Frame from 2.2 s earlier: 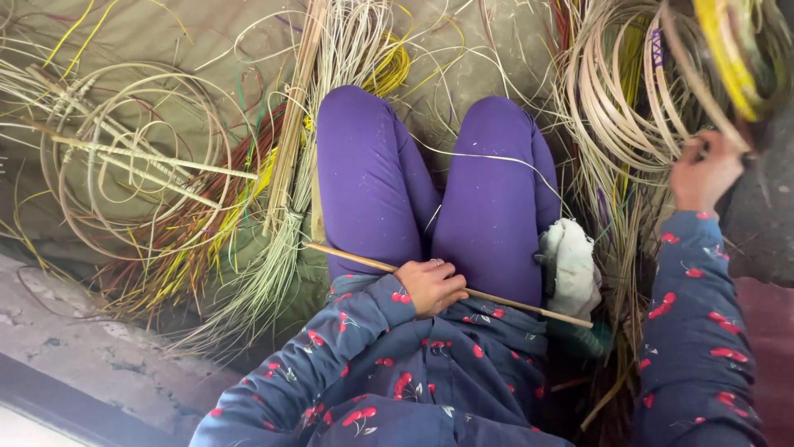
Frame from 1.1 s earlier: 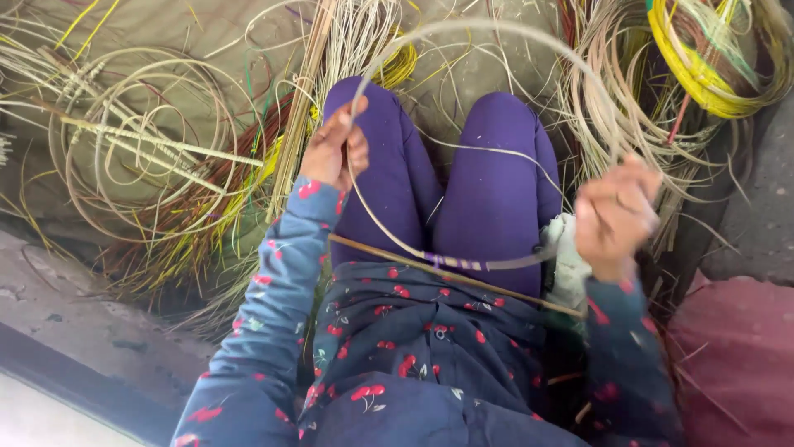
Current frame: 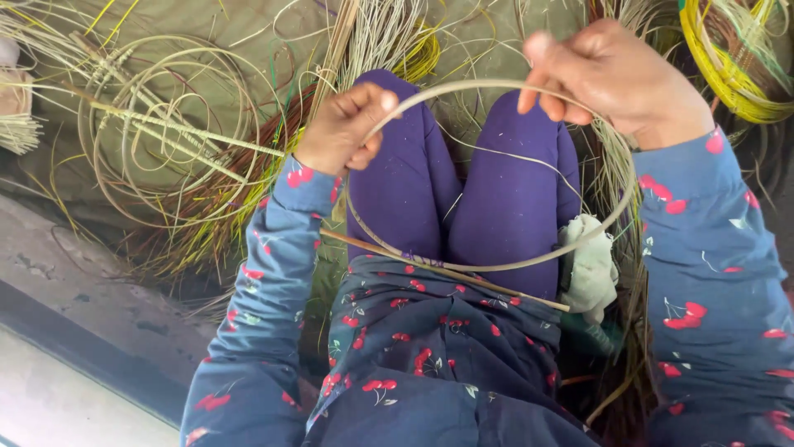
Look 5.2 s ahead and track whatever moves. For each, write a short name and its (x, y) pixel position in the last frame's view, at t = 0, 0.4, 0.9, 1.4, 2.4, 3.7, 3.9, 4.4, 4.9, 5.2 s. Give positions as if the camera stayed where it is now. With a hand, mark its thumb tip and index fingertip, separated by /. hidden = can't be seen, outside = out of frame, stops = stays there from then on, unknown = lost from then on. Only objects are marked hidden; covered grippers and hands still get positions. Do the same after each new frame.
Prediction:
round cane hoop with purple binding: (489, 175) (526, 183) (467, 133) (471, 86) (488, 99) (512, 81) (481, 62) (411, 204) (446, 221) (462, 212)
tied bundle of pale strips: (350, 81) (350, 81) (350, 81) (350, 81) (350, 81) (350, 81) (350, 81) (350, 81) (337, 107) (313, 120)
left hand: (386, 99)/(386, 117) (427, 114)/(426, 150) (380, 78)/(391, 48) (350, 66)/(348, 37) (371, 97)/(377, 72) (381, 90)/(386, 59) (347, 61)/(349, 31) (325, 124)/(326, 116) (329, 133)/(327, 132) (323, 115)/(314, 104)
right hand: (531, 52)/(531, 109) (542, 76)/(574, 104) (584, 69)/(576, 52) (610, 79)/(596, 53) (620, 134)/(597, 122) (666, 129)/(652, 107) (607, 125)/(607, 99) (528, 202)/(536, 181) (541, 240)/(552, 204) (555, 247)/(571, 211)

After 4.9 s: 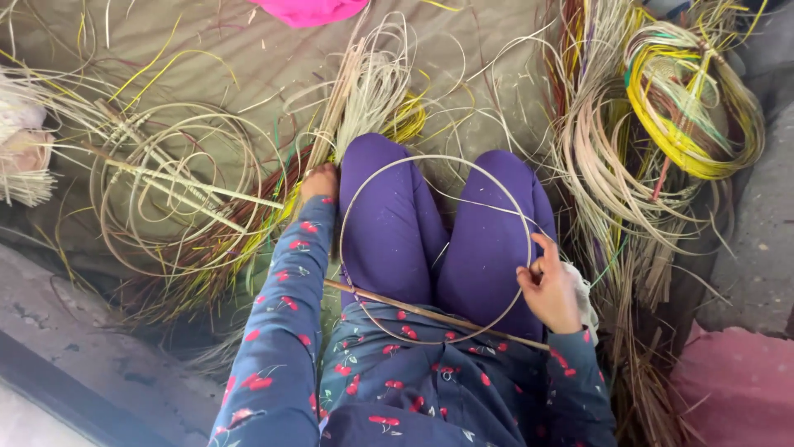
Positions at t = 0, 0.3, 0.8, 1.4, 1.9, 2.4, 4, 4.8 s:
round cane hoop with purple binding: (437, 250) (452, 241) (472, 249) (484, 238) stops
tied bundle of pale strips: (341, 143) (329, 149) (340, 175) (371, 176) (387, 202) (375, 229) (291, 148) (331, 195)
long thin pale weaving strips: hidden hidden hidden hidden (437, 171) (459, 185) (566, 235) (434, 193)
left hand: (328, 169)/(326, 168) (325, 152)/(317, 142) (359, 192)/(332, 162) (348, 184)/(353, 172) (366, 210)/(373, 203) (372, 236)/(377, 228) (288, 157)/(285, 140) (332, 168)/(336, 160)
right hand: (525, 270)/(534, 236) (538, 277)/(551, 244) (556, 275)/(571, 254) (513, 168)/(509, 162) (447, 167)/(443, 166) (484, 170)/(475, 164) (731, 249)/(738, 240) (551, 235)/(547, 227)

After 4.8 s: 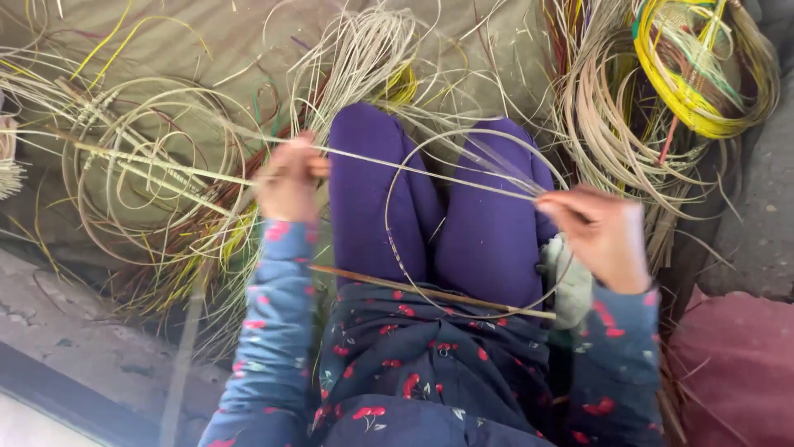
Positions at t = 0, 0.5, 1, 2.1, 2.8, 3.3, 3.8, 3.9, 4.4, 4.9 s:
round cane hoop with purple binding: (479, 223) (479, 223) (479, 223) (479, 223) (482, 218) (490, 177) (488, 195) (488, 195) (445, 205) (408, 202)
long thin pale weaving strips: (416, 170) (410, 144) (396, 192) (463, 228) (410, 203) (385, 185) (399, 193) (413, 202) (431, 251) (431, 207)
crumpled white cloth: (566, 281) (566, 281) (566, 281) (566, 281) (566, 281) (566, 281) (566, 281) (558, 252) (576, 259) (582, 270)
left hand: (304, 151)/(308, 142) (127, 171)/(158, 153) (475, 218)/(477, 193) (449, 238)/(452, 240) (401, 213)/(403, 214) (374, 200)/(379, 193) (387, 214)/(391, 205) (400, 219)/(405, 213) (409, 261)/(411, 257) (421, 224)/(432, 215)
right hand: (543, 206)/(538, 199) (627, 202)/(617, 187) (483, 223)/(475, 224) (545, 209)/(541, 208) (451, 284)/(461, 270) (473, 265)/(463, 262) (571, 256)/(570, 256) (576, 278)/(572, 263) (593, 310)/(600, 289) (609, 301)/(606, 288)

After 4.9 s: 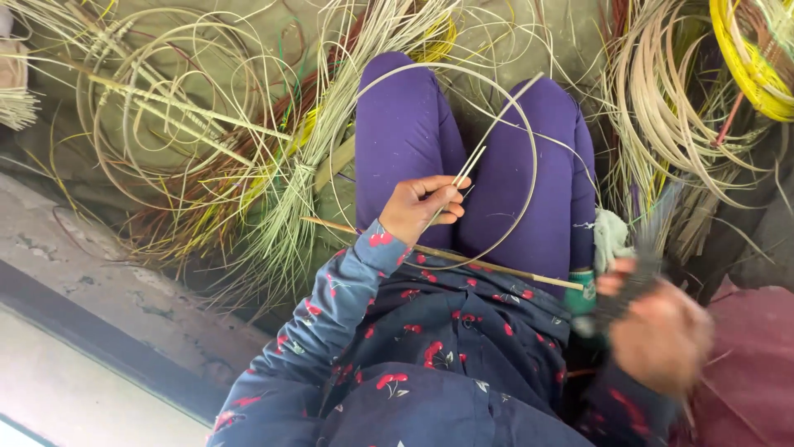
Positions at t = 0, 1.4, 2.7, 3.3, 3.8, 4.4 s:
long thin pale weaving strips: (464, 175) (472, 188) (421, 191) (460, 177) (462, 209) (464, 201)
knife with dark handle: (633, 273) (531, 220) (585, 244) (507, 235) (546, 222) (524, 230)
left hand: (451, 192)/(463, 184) (446, 202)/(449, 199) (380, 189)/(387, 201) (430, 194)/(435, 191) (427, 222)/(430, 229) (444, 213)/(450, 190)
right hand: (651, 292)/(649, 279) (507, 167)/(496, 210) (593, 173)/(573, 219) (467, 198)/(468, 189) (516, 171)/(509, 165) (493, 177)/(492, 172)

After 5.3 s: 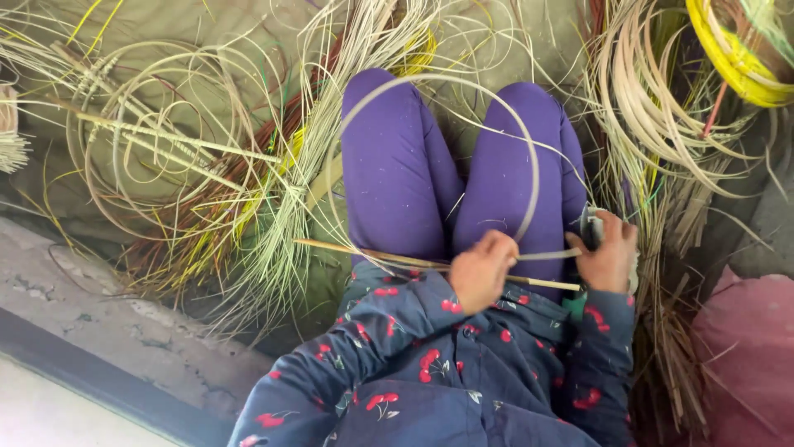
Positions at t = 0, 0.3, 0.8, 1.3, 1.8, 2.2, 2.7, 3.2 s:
round cane hoop with purple binding: (434, 178) (469, 162) (433, 159) (458, 173) stops
straight wooden stick: (437, 266) (437, 260) (616, 281) hidden hidden hidden hidden hidden
long thin pale weaving strips: (521, 257) (569, 235) (528, 203) (544, 213) (472, 170) (478, 176) (477, 185) (472, 194)
left hand: (508, 262)/(513, 255) (558, 239)/(559, 234) (516, 210)/(513, 211) (531, 225)/(531, 222) (458, 187)/(461, 184) (457, 194)/(462, 195) (456, 208)/(458, 211) (448, 214)/(451, 216)
right hand: (571, 240)/(597, 215) (572, 307)/(572, 265) (761, 271)/(775, 256) (747, 93)/(790, 51) (498, 166)/(494, 158) (501, 161)/(500, 162) (505, 165)/(502, 166) (497, 169)/(495, 168)

